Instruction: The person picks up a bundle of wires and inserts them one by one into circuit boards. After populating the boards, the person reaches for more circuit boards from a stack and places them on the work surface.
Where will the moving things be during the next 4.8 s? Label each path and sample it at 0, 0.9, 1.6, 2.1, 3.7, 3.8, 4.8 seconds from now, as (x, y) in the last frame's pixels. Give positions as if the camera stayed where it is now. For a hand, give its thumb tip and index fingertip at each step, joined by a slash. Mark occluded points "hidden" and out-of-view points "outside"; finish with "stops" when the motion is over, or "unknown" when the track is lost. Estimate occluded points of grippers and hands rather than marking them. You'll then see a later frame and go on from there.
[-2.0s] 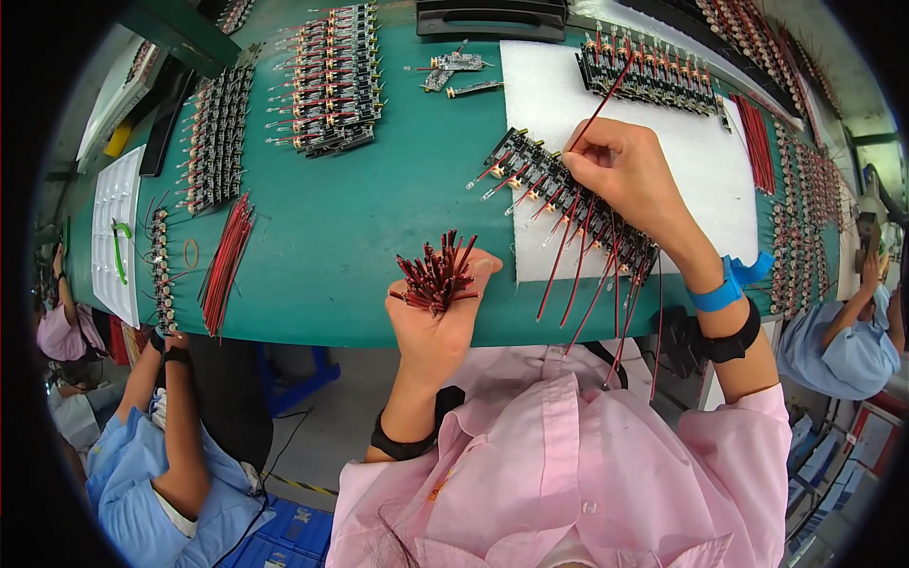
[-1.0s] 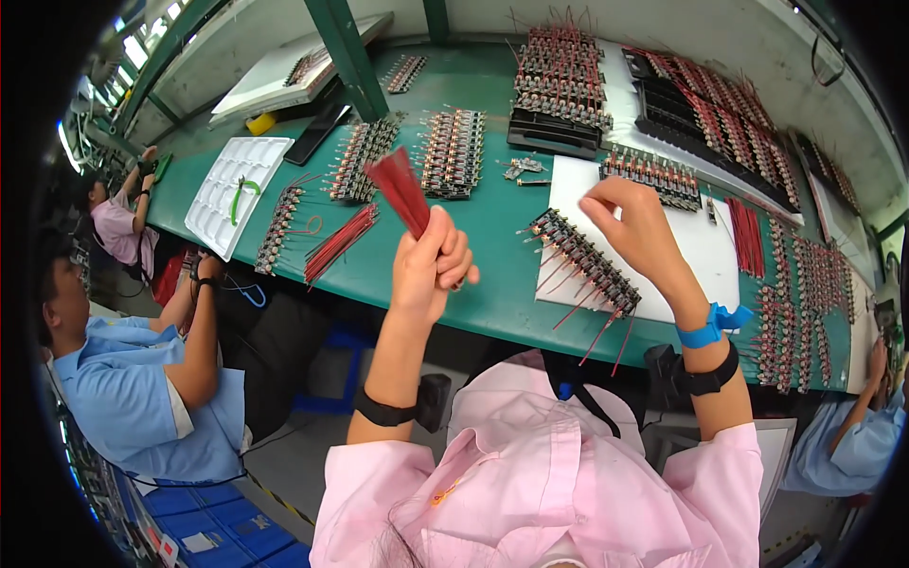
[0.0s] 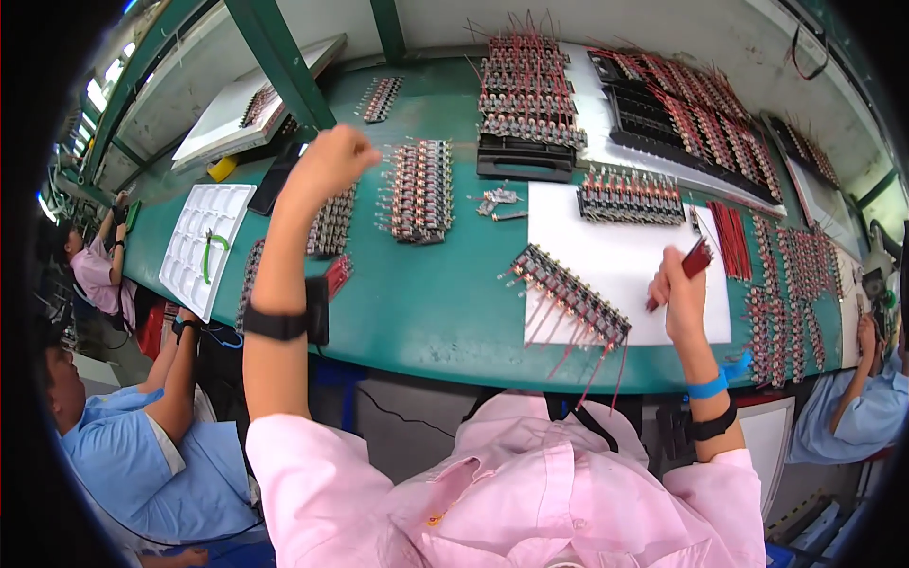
bundle of red wires: (682, 274) (701, 298) (699, 281) (690, 277) (700, 280) (699, 281) (700, 320)
circuit board strip: (379, 99) (397, 100) (365, 78) (400, 177) (418, 191) stops
left hand: (373, 160)/(361, 158) (380, 106)/(374, 101) (365, 73)/(348, 69) (382, 193)/(370, 197) (298, 204)/(291, 209) (301, 199)/(294, 204) (349, 104)/(343, 99)
right hand: (668, 245)/(668, 276) (678, 282)/(674, 311) (675, 270)/(673, 294) (666, 265)/(662, 291) (673, 270)/(667, 298) (673, 269)/(666, 298) (675, 303)/(669, 331)

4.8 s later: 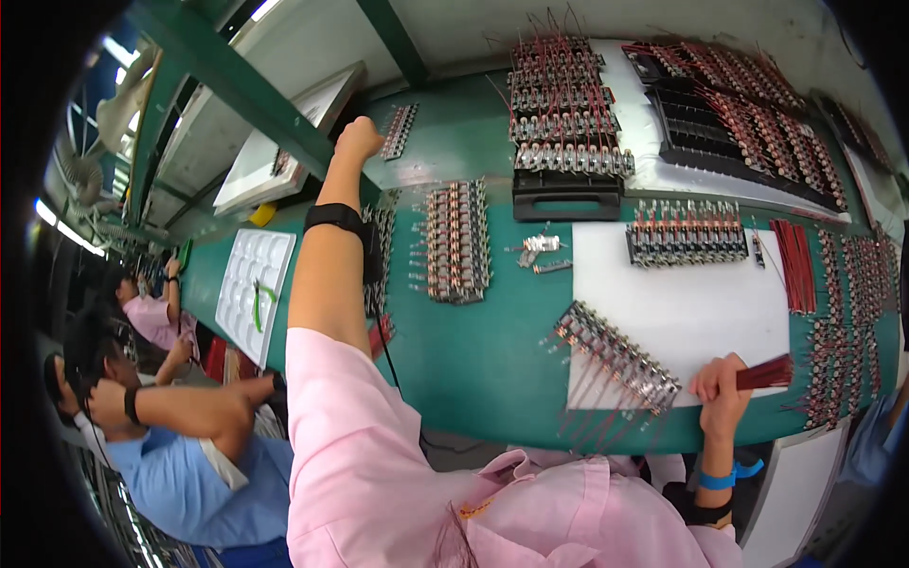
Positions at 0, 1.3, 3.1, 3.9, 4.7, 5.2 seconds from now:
bundle of red wires: (753, 376) (759, 380) hidden (756, 385) (759, 378) (753, 357)
circuit board strip: (399, 131) (409, 100) (356, 261) stops
circuit board strip: hidden (356, 136) (356, 136) (356, 136) (401, 99) (308, 179)
left hand: (374, 140)/(368, 135) (397, 99)/(381, 91) (327, 270)/(308, 269) (377, 128)/(372, 123) (393, 96)/(386, 87) (310, 171)/(301, 172)

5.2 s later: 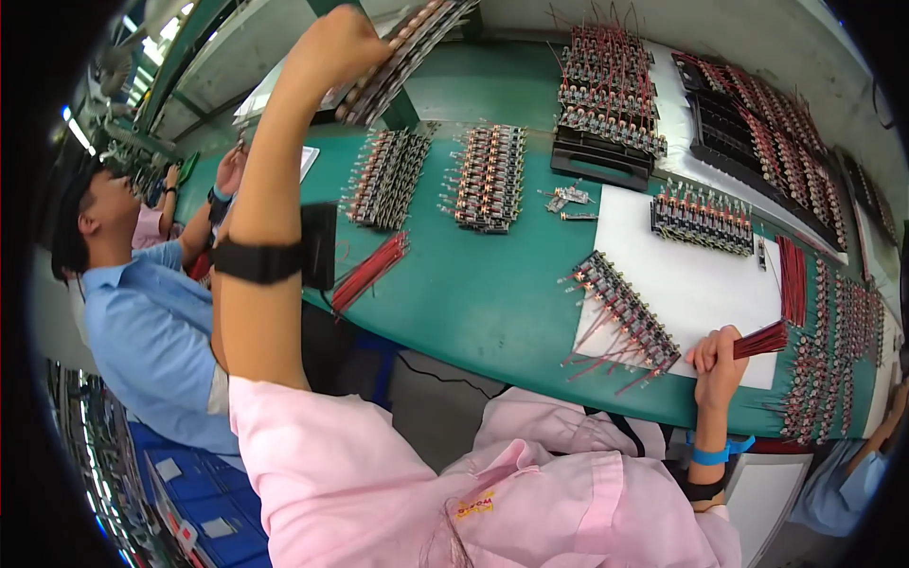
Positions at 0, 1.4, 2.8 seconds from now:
circuit board strip: (405, 60) (412, 157) (412, 157)
left hand: (384, 69)/(371, 71) (379, 139)/(360, 139) (363, 158)/(358, 170)

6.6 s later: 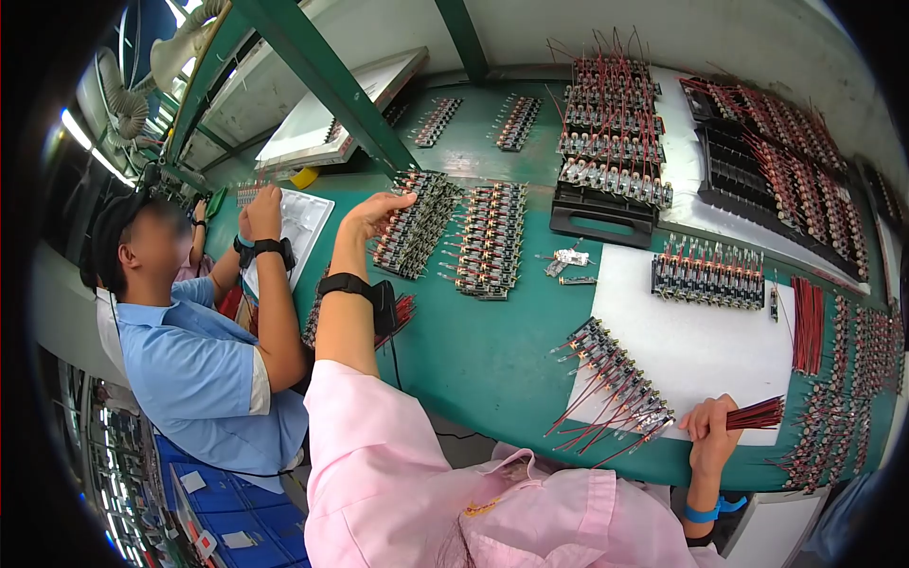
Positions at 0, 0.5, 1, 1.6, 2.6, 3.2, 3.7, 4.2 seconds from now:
circuit board strip: (517, 122) (517, 122) (517, 122) (517, 122) (542, 119) (415, 153) (483, 227) (492, 235)
left hand: (416, 194)/(407, 207) (414, 194)/(407, 206) (418, 195)/(406, 210) (415, 141)/(397, 145) (521, 124)/(510, 114) (391, 161)/(381, 168) (456, 233)/(448, 234) (458, 242)/(446, 245)

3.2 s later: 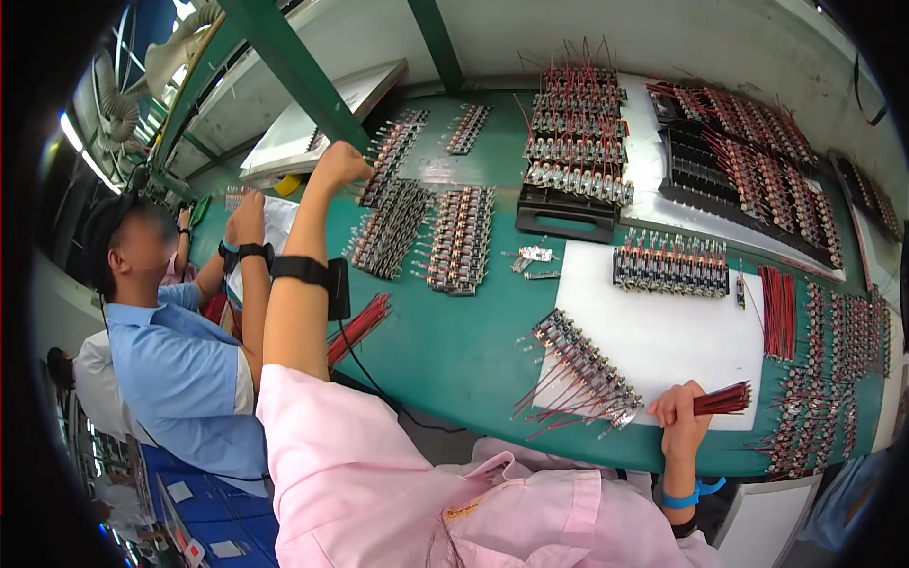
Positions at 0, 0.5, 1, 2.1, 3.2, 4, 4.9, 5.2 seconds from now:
bundle of red wires: (713, 402) (714, 403) (712, 402) (715, 421) (712, 403) (714, 427) (716, 397) (710, 394)
circuit board strip: (388, 162) (451, 230) (461, 239) (461, 239) hidden hidden hidden hidden
circuit board strip: (467, 128) (467, 128) (467, 128) (493, 124) (446, 236) (450, 235) (450, 235) hidden
circuit board strip: (412, 118) (412, 118) (412, 118) (412, 118) (412, 118) (412, 118) (404, 124) (433, 222)
left hand: (367, 171)/(357, 177) (427, 237)/(419, 238) (429, 246)/(418, 249) (482, 111)/(474, 105) (423, 229)/(414, 234) (448, 128)/(441, 123) (383, 128)/(368, 135) (408, 224)/(399, 227)
right hand: (686, 383)/(679, 408) (687, 384)/(680, 410) (686, 385)/(677, 409) (683, 399)/(680, 427) (684, 386)/(678, 411) (685, 402)/(679, 429) (684, 384)/(678, 409) (681, 380)/(675, 406)

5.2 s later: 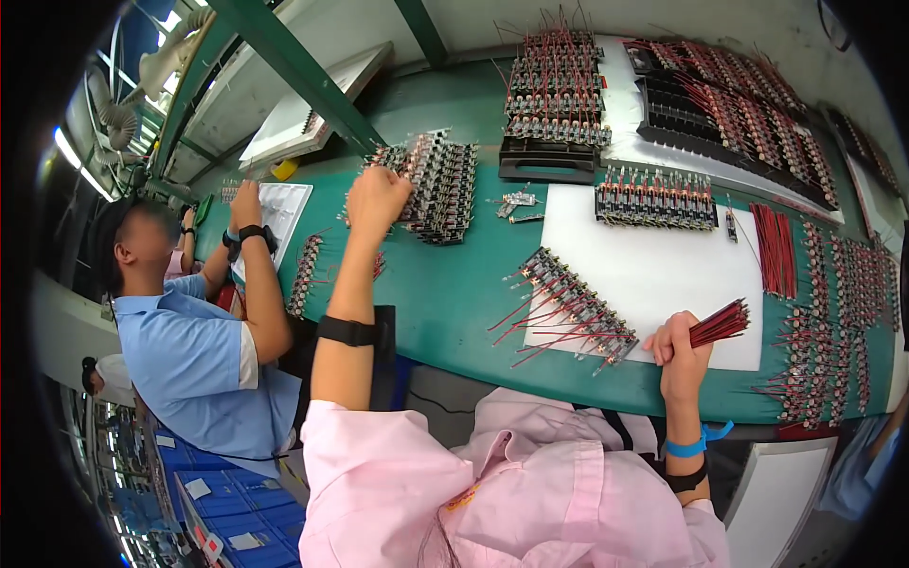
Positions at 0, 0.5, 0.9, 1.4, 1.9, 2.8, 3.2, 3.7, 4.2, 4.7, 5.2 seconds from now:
bundle of red wires: (710, 328) (714, 331) (766, 431) hidden hidden (528, 187) (453, 215) (512, 185) (495, 206) (448, 231) (418, 233)
circuit board strip: (422, 175) (437, 191) stops
left hand: (401, 182)/(393, 187) (413, 196)/(407, 201) (396, 198)/(390, 204) (445, 299)/(436, 316) (481, 302)/(477, 305) (552, 254)/(541, 272) (469, 210)/(511, 208) (533, 200)/(570, 198) (521, 213)/(546, 208) (470, 222)/(493, 234) (431, 217)/(459, 237)
right hand: (677, 314)/(674, 343) (683, 316)/(676, 345) (700, 417)/(677, 434) outside (683, 355)/(675, 375) (509, 226)/(494, 201) (511, 236)/(504, 231) (551, 216)/(547, 217) (553, 220)/(556, 225) (541, 263)/(539, 260) (511, 264)/(518, 267)

